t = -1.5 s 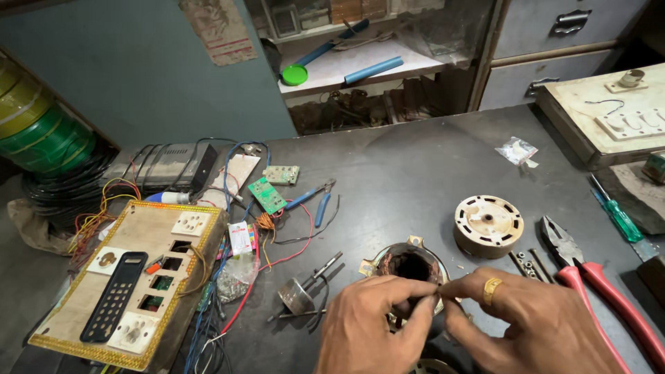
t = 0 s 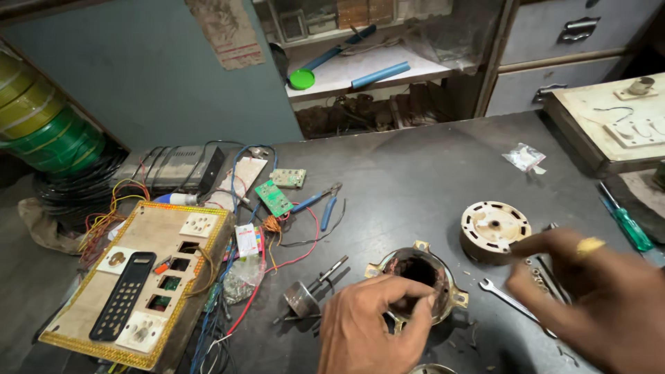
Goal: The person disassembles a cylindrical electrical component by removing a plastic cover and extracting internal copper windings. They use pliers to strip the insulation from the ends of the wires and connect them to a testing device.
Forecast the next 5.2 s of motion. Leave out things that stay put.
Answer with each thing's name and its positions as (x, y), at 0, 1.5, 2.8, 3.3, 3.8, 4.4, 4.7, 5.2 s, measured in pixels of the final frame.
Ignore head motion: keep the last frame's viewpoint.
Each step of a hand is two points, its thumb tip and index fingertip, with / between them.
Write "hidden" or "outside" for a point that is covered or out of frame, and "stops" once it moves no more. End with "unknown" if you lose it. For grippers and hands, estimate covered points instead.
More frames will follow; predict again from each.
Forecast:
left hand: (427, 300)/(425, 290) (412, 275)/(413, 267) (395, 291)/(393, 283) (374, 264)/(376, 251) (407, 298)/(403, 272) (402, 288)/(400, 278) (388, 273)/(390, 260) (308, 260)/(301, 245)
right hand: (506, 274)/(514, 248) (494, 300)/(502, 286) (467, 292)/(459, 272) (485, 304)/(490, 294) (491, 318)/(490, 306) (424, 308)/(416, 290) (439, 305)/(430, 287) (456, 283)/(450, 270)

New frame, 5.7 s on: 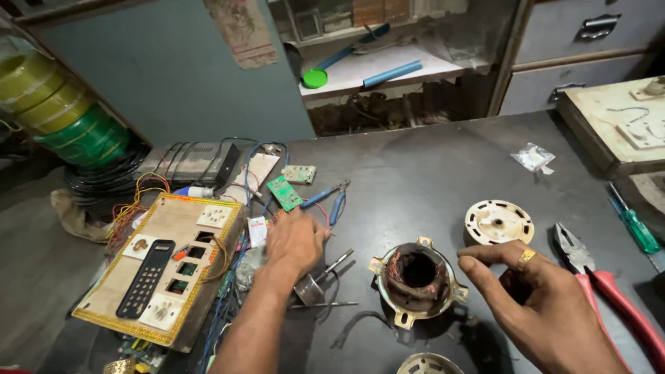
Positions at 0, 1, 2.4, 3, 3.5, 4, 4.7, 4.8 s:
green circuit board with yellow transformer: (284, 193) (338, 302) (374, 302) (364, 302) (383, 292) (397, 289) (265, 246) (263, 223)
thin red wire: (323, 216) (304, 252) (423, 276) (434, 242) (442, 271) (416, 299) (474, 220) (511, 211)
thin black wire: (346, 253) (370, 318) (415, 230) (443, 250) hidden hidden hidden (510, 215)
left hand: (328, 232)/(318, 231) (317, 229)/(324, 209) (410, 339)/(368, 247) (395, 324)/(385, 272) (403, 311)/(399, 258) (392, 306)/(394, 275) (294, 242)/(262, 232) (286, 219)/(258, 206)
right hand: (476, 275)/(474, 267) (410, 322)/(409, 295) (474, 264)/(456, 263) (500, 249)/(490, 229) (446, 283)/(454, 269) (418, 320)/(425, 309) (510, 239)/(519, 280) (524, 233)/(508, 267)

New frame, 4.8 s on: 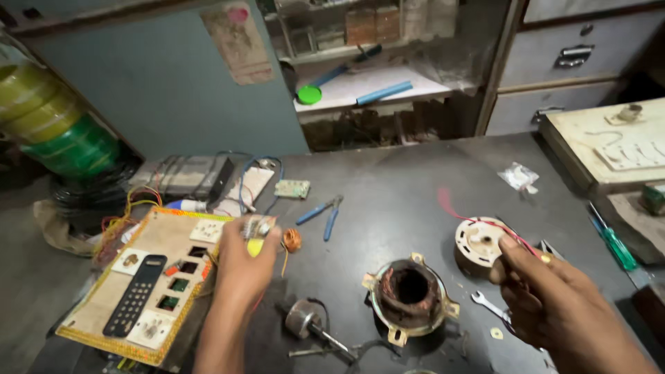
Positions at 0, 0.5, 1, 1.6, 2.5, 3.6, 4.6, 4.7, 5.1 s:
green circuit board with yellow transformer: (257, 237) (275, 207) (268, 218) stops
thin red wire: (501, 229) (501, 255) (392, 350) (424, 324) (305, 286) (414, 311) (358, 363) stops
thin black wire: (499, 230) (495, 248) hidden hidden hidden hidden hidden hidden hidden
left hand: (280, 233)/(251, 220) (298, 197)/(274, 179) (374, 305)/(379, 283) (415, 352)/(411, 343) (302, 258)/(308, 257) (403, 298)/(400, 294) (370, 284)/(368, 279) stops
right hand: (513, 248)/(498, 282) (485, 267)/(482, 274) (424, 342)/(411, 276) (425, 323)/(398, 290) (456, 322)/(462, 314) (430, 330)/(433, 319) (547, 321)/(574, 283) (557, 324)/(592, 273) (567, 314)/(598, 281)

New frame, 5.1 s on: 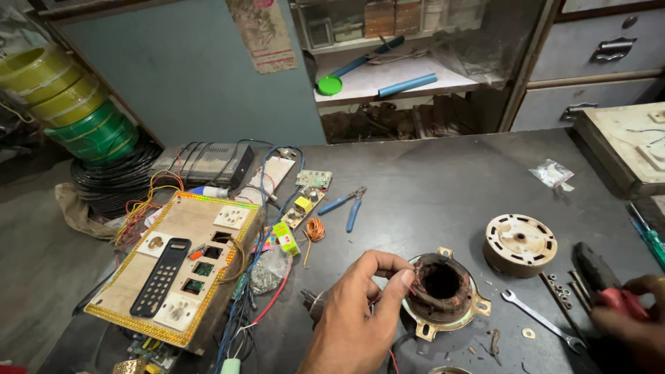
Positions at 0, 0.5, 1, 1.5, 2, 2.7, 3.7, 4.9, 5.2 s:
red-handled pliers: (615, 296) (543, 272) (468, 301) (467, 303) (468, 306) (475, 300) (480, 303) (576, 311) (580, 326)
thin red wire: (393, 356) (421, 286) (425, 284) (411, 264) (414, 261) (407, 339) (446, 291) (380, 236) (401, 248)
thin black wire: hidden hidden hidden hidden hidden hidden hidden (395, 229) (418, 246)
left hand: (407, 276)/(403, 273) (415, 270)/(412, 270) (422, 272)/(415, 271) (405, 257)/(397, 255) (407, 260)/(403, 253) (425, 276)/(427, 272) (429, 278)/(434, 278) (377, 248)/(375, 245) (395, 258)/(392, 252)
right hand: (598, 321)/(632, 289) (522, 287)/(522, 267) (467, 320)/(467, 299) (459, 326)/(460, 291) (465, 330)/(464, 288) (473, 329)/(466, 255) (485, 333)/(469, 264) (554, 330)/(558, 304) (581, 352)/(589, 313)

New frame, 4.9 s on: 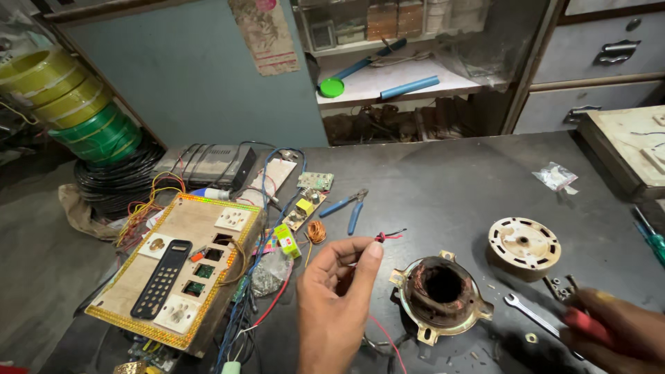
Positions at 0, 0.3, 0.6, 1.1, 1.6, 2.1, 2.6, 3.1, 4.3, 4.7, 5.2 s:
red-handled pliers: (578, 316) (582, 330) (647, 345) stops
thin red wire: (380, 239) (401, 252) (435, 269) (461, 280) (465, 287) (459, 296) (473, 306) (472, 304) (462, 269) (404, 262) (369, 276)
thin black wire: (395, 233) (419, 250) (424, 253) (435, 259) (439, 259) hidden hidden hidden hidden hidden hidden
left hand: (377, 251)/(376, 248) (396, 261)/(393, 255) (428, 281)/(429, 265) (451, 289)/(457, 274) (458, 298)/(464, 287) (453, 303)/(453, 291) (461, 310)/(466, 296) (475, 311)/(467, 297) (434, 263)/(437, 255) (313, 231)/(319, 221) (253, 244)/(257, 236)
right hand: (557, 333)/(561, 307) (584, 355)/(592, 316) (539, 297)/(535, 273) (495, 307)/(486, 292) (492, 306)/(486, 291) (479, 317)/(472, 296) (487, 319)/(488, 302) (495, 314)/(495, 297) (473, 301)/(449, 298) (491, 303)/(477, 312) (490, 308)/(486, 330)

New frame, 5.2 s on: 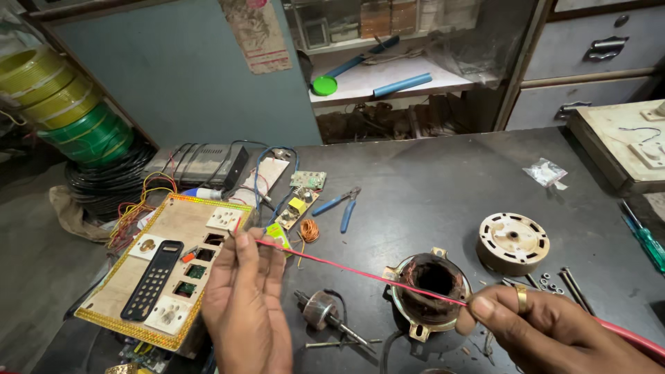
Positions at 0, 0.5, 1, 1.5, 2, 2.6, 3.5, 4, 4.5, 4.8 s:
red-handled pliers: (617, 331) (617, 331) (617, 331) (617, 331) (567, 318) (640, 226) (443, 290) stops
thin red wire: (362, 273) (434, 302) (441, 309) (444, 306) (440, 275) (400, 243) (405, 248) (420, 250) (418, 246) (365, 289)
thin black wire: hidden (359, 288) (331, 279) (331, 279) (331, 279) hidden hidden hidden hidden hidden
left hand: (244, 242)/(248, 234) (398, 281)/(384, 251) (448, 313)/(450, 304) (453, 316)/(451, 307) (423, 288)/(425, 286) (392, 253)/(387, 246) (395, 259)/(391, 250) (403, 266)/(400, 262) (400, 264)/(398, 259) (396, 257)/(395, 252)
right hand: (482, 303)/(478, 325) (471, 311)/(467, 318) (479, 318)/(470, 314) (487, 310)/(480, 308) (575, 330)/(587, 318) (574, 321)/(588, 309) (462, 324)/(463, 319) (462, 333)/(466, 305) (472, 330)/(484, 292) (475, 323)/(485, 287)

